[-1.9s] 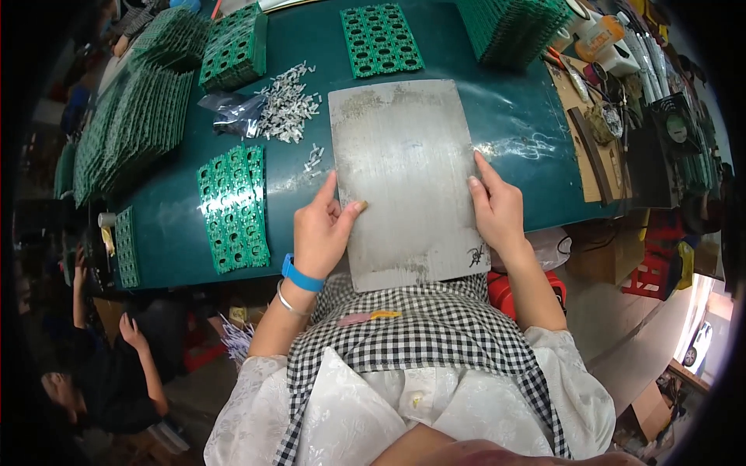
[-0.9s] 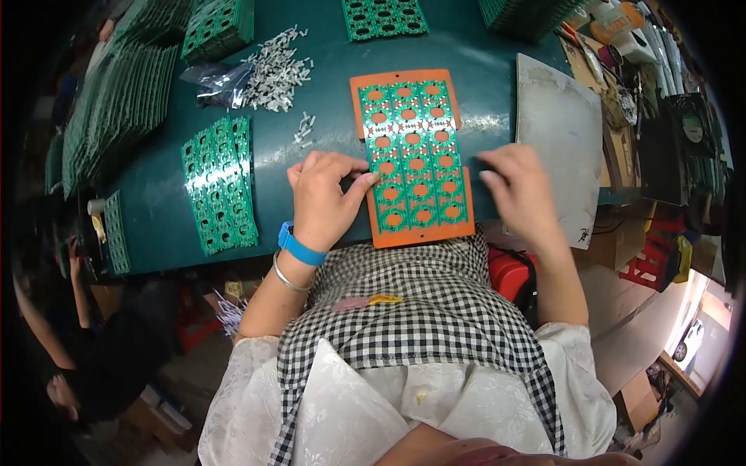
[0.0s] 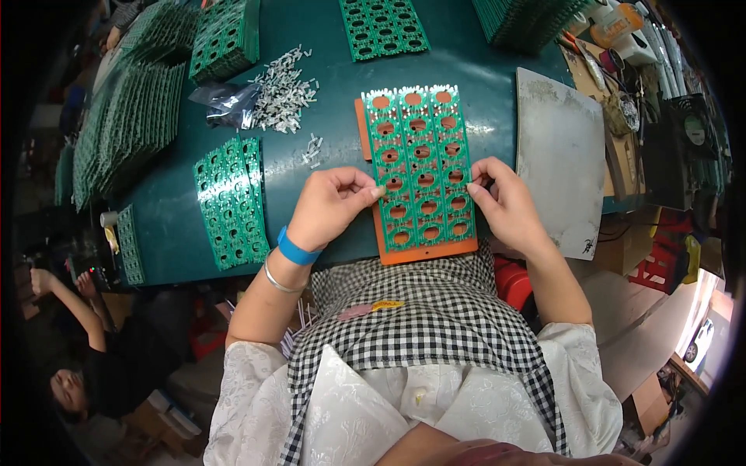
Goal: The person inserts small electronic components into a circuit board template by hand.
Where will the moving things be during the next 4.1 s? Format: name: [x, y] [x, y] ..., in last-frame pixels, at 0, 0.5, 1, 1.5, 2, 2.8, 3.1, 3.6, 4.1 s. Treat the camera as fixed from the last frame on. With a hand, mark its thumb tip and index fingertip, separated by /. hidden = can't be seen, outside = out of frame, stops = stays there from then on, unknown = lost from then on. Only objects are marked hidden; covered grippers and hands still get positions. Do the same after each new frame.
green circuit board panel: [421, 167] [388, 22] [383, 20] [383, 17] [383, 48] stops
green circuit board panel: [227, 204] [227, 204] [227, 204] [227, 204] [234, 205] [415, 188] [413, 171] [419, 178] [421, 177]
left hand: [380, 189]/[376, 192] [352, 26]/[346, 32] [347, 31]/[344, 37] [335, 28]/[331, 34] [225, 205]/[200, 209] [316, 157]/[302, 152] [320, 154]/[309, 152] [333, 146]/[333, 137] [376, 161]/[378, 141]
right hand: [473, 186]/[476, 178] [424, 24]/[427, 20] [416, 26]/[420, 22] [422, 21]/[430, 10] [526, 162]/[510, 132] [457, 136]/[448, 115] [430, 111]/[418, 95] [418, 129]/[398, 106] [411, 133]/[394, 108]

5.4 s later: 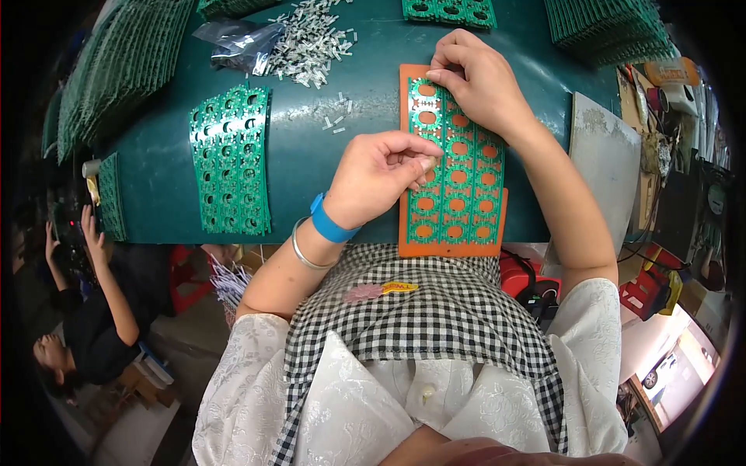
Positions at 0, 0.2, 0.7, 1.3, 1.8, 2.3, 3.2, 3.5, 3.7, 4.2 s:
right hand: [435, 73]/[443, 68] [436, 72]/[444, 67] [436, 72]/[444, 69] [432, 80]/[437, 73] [445, 129]/[449, 125] [446, 100]/[451, 96] [444, 99]/[445, 92] [432, 99]/[437, 89] [431, 108]/[437, 94] [422, 151]/[421, 145]

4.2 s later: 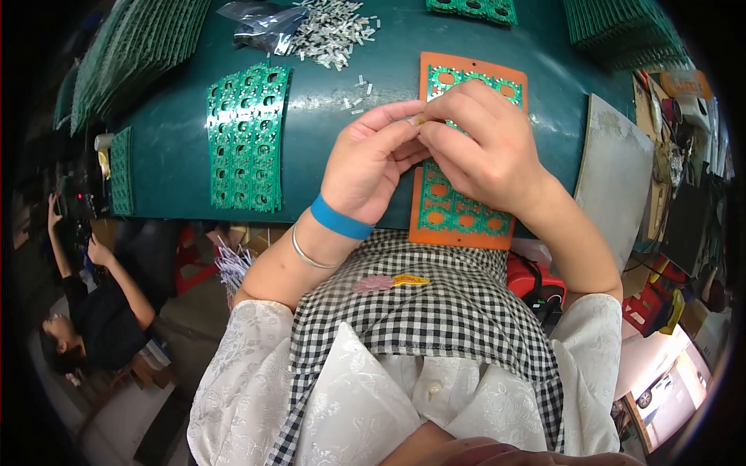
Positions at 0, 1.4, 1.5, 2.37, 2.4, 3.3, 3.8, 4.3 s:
left hand: [413, 117]/[425, 105] [379, 80]/[367, 81] [384, 88]/[372, 89] [404, 135]/[411, 121] [405, 135]/[412, 121] [369, 90]/[358, 88] [379, 98]/[377, 94] [385, 98]/[391, 91]
right hand: [440, 137]/[439, 130] [458, 114]/[462, 110] [458, 114]/[462, 110] [456, 119]/[460, 113] [455, 120]/[459, 114] [469, 132]/[473, 130] [462, 146]/[470, 145] [460, 147]/[466, 143]

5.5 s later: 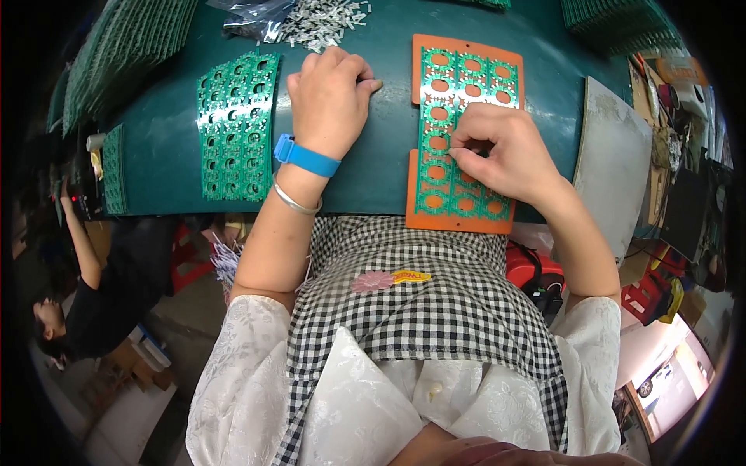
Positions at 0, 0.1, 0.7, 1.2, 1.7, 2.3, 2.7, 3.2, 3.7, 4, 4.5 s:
left hand: [374, 82]/[364, 78] [374, 84]/[365, 83] [389, 95]/[386, 85] [395, 114]/[398, 101] [397, 120]/[403, 107] [415, 142]/[424, 111] [347, 108]/[347, 102] [353, 94]/[346, 92] [359, 92]/[363, 80] [366, 93]/[371, 88] [412, 122]/[413, 108]
right hand: [462, 150]/[466, 146] [462, 152]/[467, 147] [457, 163]/[455, 154] [456, 159]/[452, 150] [456, 162]/[451, 151] [436, 161]/[445, 145] [459, 166]/[466, 160] [452, 187]/[459, 184] [450, 188]/[456, 184] [445, 189]/[450, 183] [443, 190]/[446, 173]

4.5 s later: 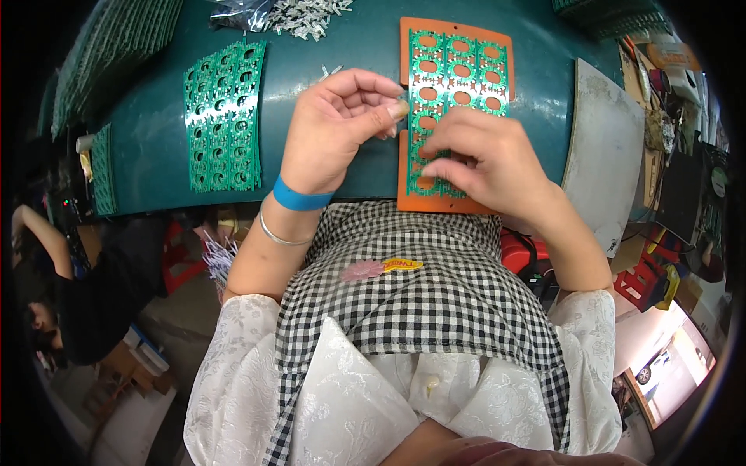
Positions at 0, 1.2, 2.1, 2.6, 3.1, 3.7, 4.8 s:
left hand: [398, 104]/[399, 90] [371, 80]/[361, 78] [411, 82]/[406, 57] [325, 77]/[311, 71] [341, 89]/[325, 87] [343, 93]/[331, 89] [317, 60]/[302, 54]
right hand: [433, 173]/[435, 154] [471, 39]/[478, 38] [434, 82]/[442, 70] [477, 67]/[486, 66] [472, 64]/[478, 61] [462, 71]/[468, 62] [482, 94]/[490, 94]

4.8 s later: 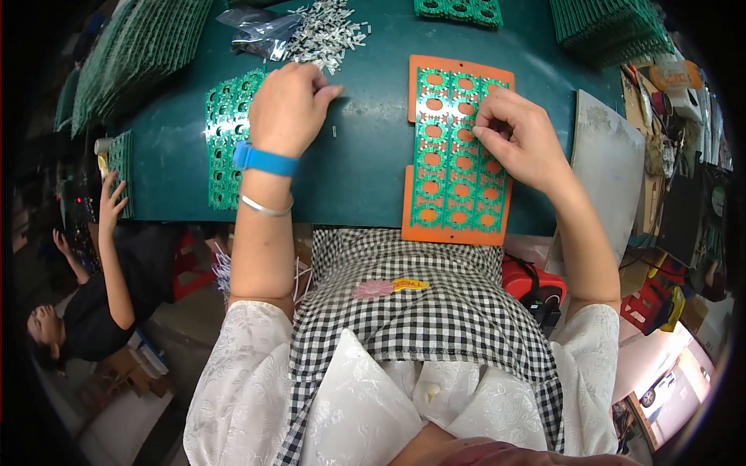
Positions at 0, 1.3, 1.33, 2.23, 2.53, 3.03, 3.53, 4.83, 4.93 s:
left hand: [332, 90]/[318, 83] [384, 128]/[386, 111] [385, 128]/[388, 111] [381, 103]/[384, 77] [351, 71]/[345, 65] [372, 79]/[366, 73] [401, 109]/[397, 99] [376, 89]/[372, 85] [377, 88]/[379, 81]
right hand: [486, 129]/[493, 129] [477, 123]/[485, 119] [475, 124]/[483, 119] [470, 150]/[478, 143] [477, 150]/[486, 146] [480, 149]/[492, 148] [470, 151]/[479, 144] [480, 177]/[484, 173] [477, 177]/[480, 172]

